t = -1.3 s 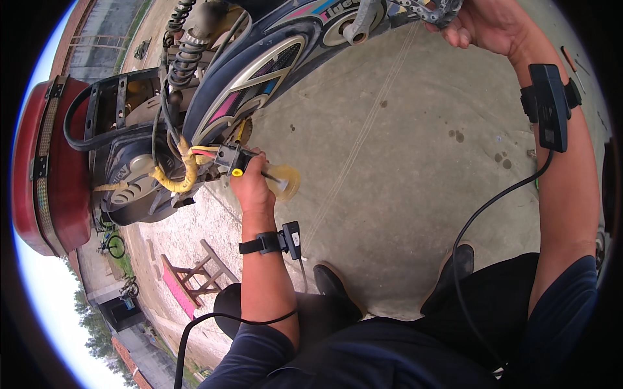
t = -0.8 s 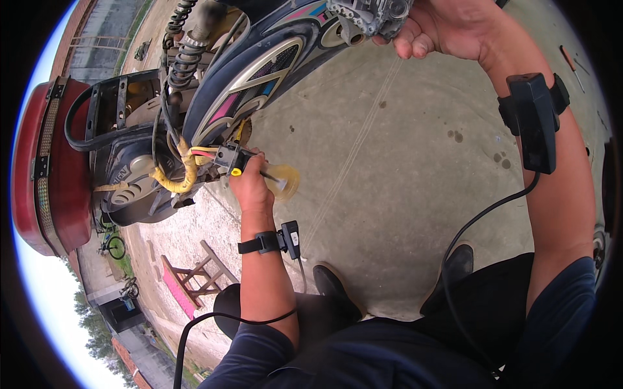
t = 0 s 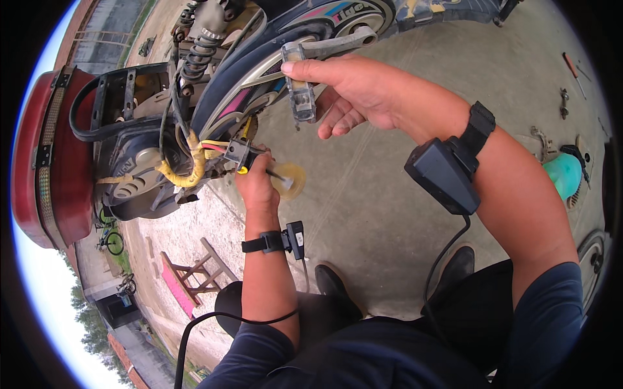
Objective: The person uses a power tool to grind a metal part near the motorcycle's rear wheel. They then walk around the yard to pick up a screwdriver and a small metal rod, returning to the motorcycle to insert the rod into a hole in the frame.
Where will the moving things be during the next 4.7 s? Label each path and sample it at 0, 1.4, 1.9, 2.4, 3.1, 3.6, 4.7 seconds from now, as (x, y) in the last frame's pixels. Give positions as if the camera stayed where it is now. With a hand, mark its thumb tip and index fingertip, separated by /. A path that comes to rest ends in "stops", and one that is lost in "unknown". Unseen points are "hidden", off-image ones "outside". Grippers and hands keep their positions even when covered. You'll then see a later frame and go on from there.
oil spray can with yellow nozzle: (273, 174) (270, 183) (275, 174) (275, 172) (273, 176) (274, 187) (199, 318)
grey pedal with crank arm: (299, 83) (350, 108) (391, 94) (392, 93) (440, 59) (361, 12) (375, 100)
left hand: (266, 153)/(258, 145) (263, 163)/(257, 153) (269, 154)/(260, 141) (269, 151)/(260, 141) (265, 154)/(260, 147) (272, 168)/(265, 158) (210, 321)/(195, 297)
right hand: (286, 69)/(296, 103) (340, 115)/(365, 116) (384, 98)/(404, 98) (386, 97)/(405, 98) (438, 52)/(446, 62) outside/(353, 15) (366, 106)/(378, 104)

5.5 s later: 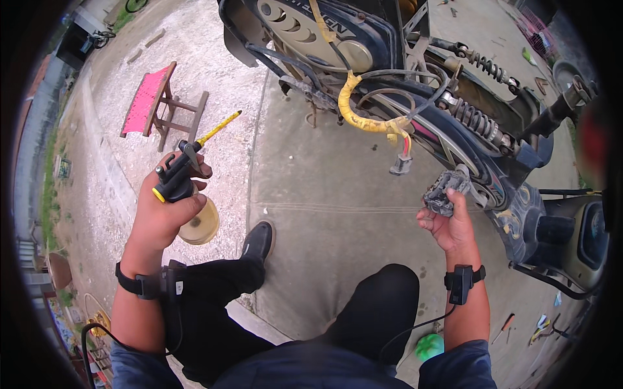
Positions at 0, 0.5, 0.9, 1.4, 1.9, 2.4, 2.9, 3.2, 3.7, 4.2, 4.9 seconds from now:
oil spray can with yellow nozzle: (185, 190) (192, 176) (192, 166) (193, 167) (200, 165) (201, 163) (203, 161) (200, 163) (211, 165) (198, 168) (188, 168)
grey pedal with crank arm: (446, 193) (427, 203) (504, 252) (438, 216) (465, 199) (500, 251) (434, 212) (509, 251) (430, 210) (482, 203) (517, 241)
left hand: (200, 198)/(200, 156) (201, 187)/(205, 146) (199, 176)/(206, 140) (201, 178)/(206, 139) (210, 178)/(214, 138) (212, 177)/(216, 138) (208, 177)/(215, 137) (208, 177)/(215, 140) (220, 179)/(226, 139) (211, 180)/(215, 140) (202, 179)/(205, 143)
right hand: (448, 187)/(432, 189) (418, 203)/(418, 207) (507, 251)/(496, 249) (429, 218)/(429, 217) (468, 207)/(450, 197) (497, 255)/(490, 251) (425, 215)/(422, 214) (509, 256)/(500, 253) (426, 213)/(423, 214) (486, 216)/(470, 216) (524, 250)/(514, 251)

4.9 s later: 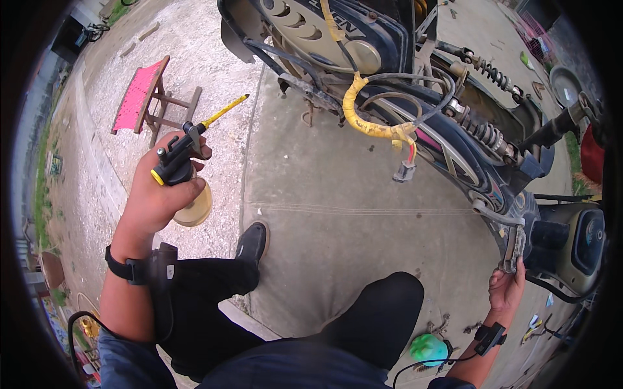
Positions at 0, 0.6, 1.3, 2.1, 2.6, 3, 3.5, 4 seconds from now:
oil spray can with yellow nozzle: (182, 172) (181, 176) (184, 171) (182, 169) (188, 170) (193, 172) (214, 176) (285, 222)
grey pedal with crank arm: (513, 248) (453, 193) (469, 197) (491, 255) (502, 230) (505, 240) stops
left hand: (198, 185)/(201, 145) (196, 188)/(197, 139) (195, 184)/(201, 136) (197, 180)/(202, 134) (201, 187)/(207, 140) (205, 189)/(210, 144) (226, 200)/(233, 151) (295, 245)/(304, 207)
right hand: (520, 257)/(510, 258) (457, 204)/(440, 206) (466, 208)/(450, 208) (494, 261)/(490, 261) (513, 245)/(501, 237) (516, 254)/(504, 249) (510, 266)/(491, 258) (372, 280)/(374, 251)

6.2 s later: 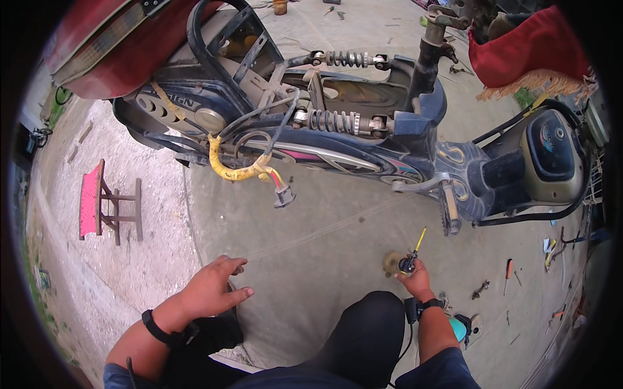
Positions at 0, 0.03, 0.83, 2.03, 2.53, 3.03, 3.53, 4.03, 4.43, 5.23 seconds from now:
left hand: (252, 292)/(243, 262) (251, 293)/(243, 262) (266, 286)/(265, 256) (91, 329)/(94, 311) (56, 314)/(60, 306) (35, 218)/(40, 218) (44, 141)/(48, 144) (73, 77)/(76, 81) (95, 57)/(97, 63) (136, 6)/(133, 13)
right hand: (396, 274)/(408, 258) (396, 274)/(409, 258) (413, 285)/(433, 267) outside/(270, 366) unknown

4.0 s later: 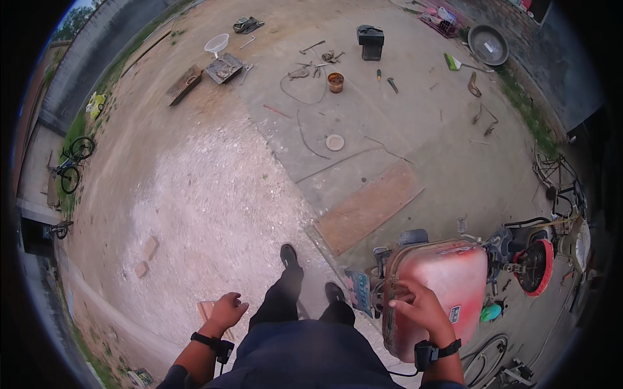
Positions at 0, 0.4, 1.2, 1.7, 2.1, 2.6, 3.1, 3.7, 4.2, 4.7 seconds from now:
left hand: (247, 305)/(238, 297) (223, 256)/(219, 251) (190, 140)/(186, 145) (198, 88)/(195, 95) (209, 46)/(207, 50) (222, 22)/(219, 26) (244, 1)/(244, 3) outside outside (303, 2)/(303, 4)
right hand: (392, 305)/(398, 284) (351, 240)/(362, 231) (332, 102)/(337, 110) (317, 51)/(322, 57) (304, 37)/(309, 44) (300, 6)/(304, 11) (309, 6)/(310, 11) (316, 7)/(315, 11) (316, 16)/(315, 18) (314, 31)/(312, 32)

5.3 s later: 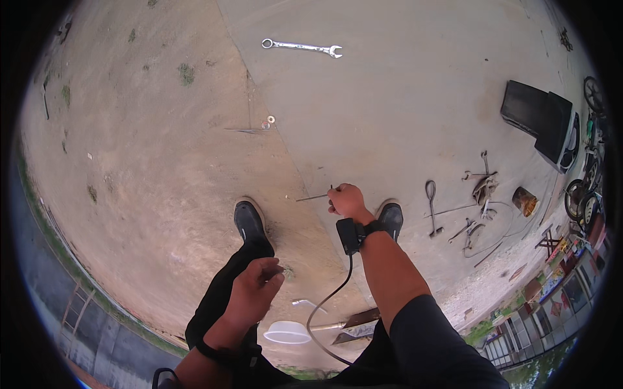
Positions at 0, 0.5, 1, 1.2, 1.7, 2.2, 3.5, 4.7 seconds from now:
black L-shaped hex key: (315, 196) (345, 339) (463, 362) (521, 343) hidden hidden hidden hidden
left hand: (277, 278)/(273, 263) (331, 341)/(334, 330) (453, 370)/(457, 362) (510, 355)/(516, 343) unknown
right hand: (329, 192)/(330, 199) (343, 327)/(337, 326) (499, 314)/(486, 310) (513, 302)/(504, 300) (542, 295)/(532, 292) (569, 250)/(561, 248) (589, 154)/(581, 150) (529, 101)/(527, 111)

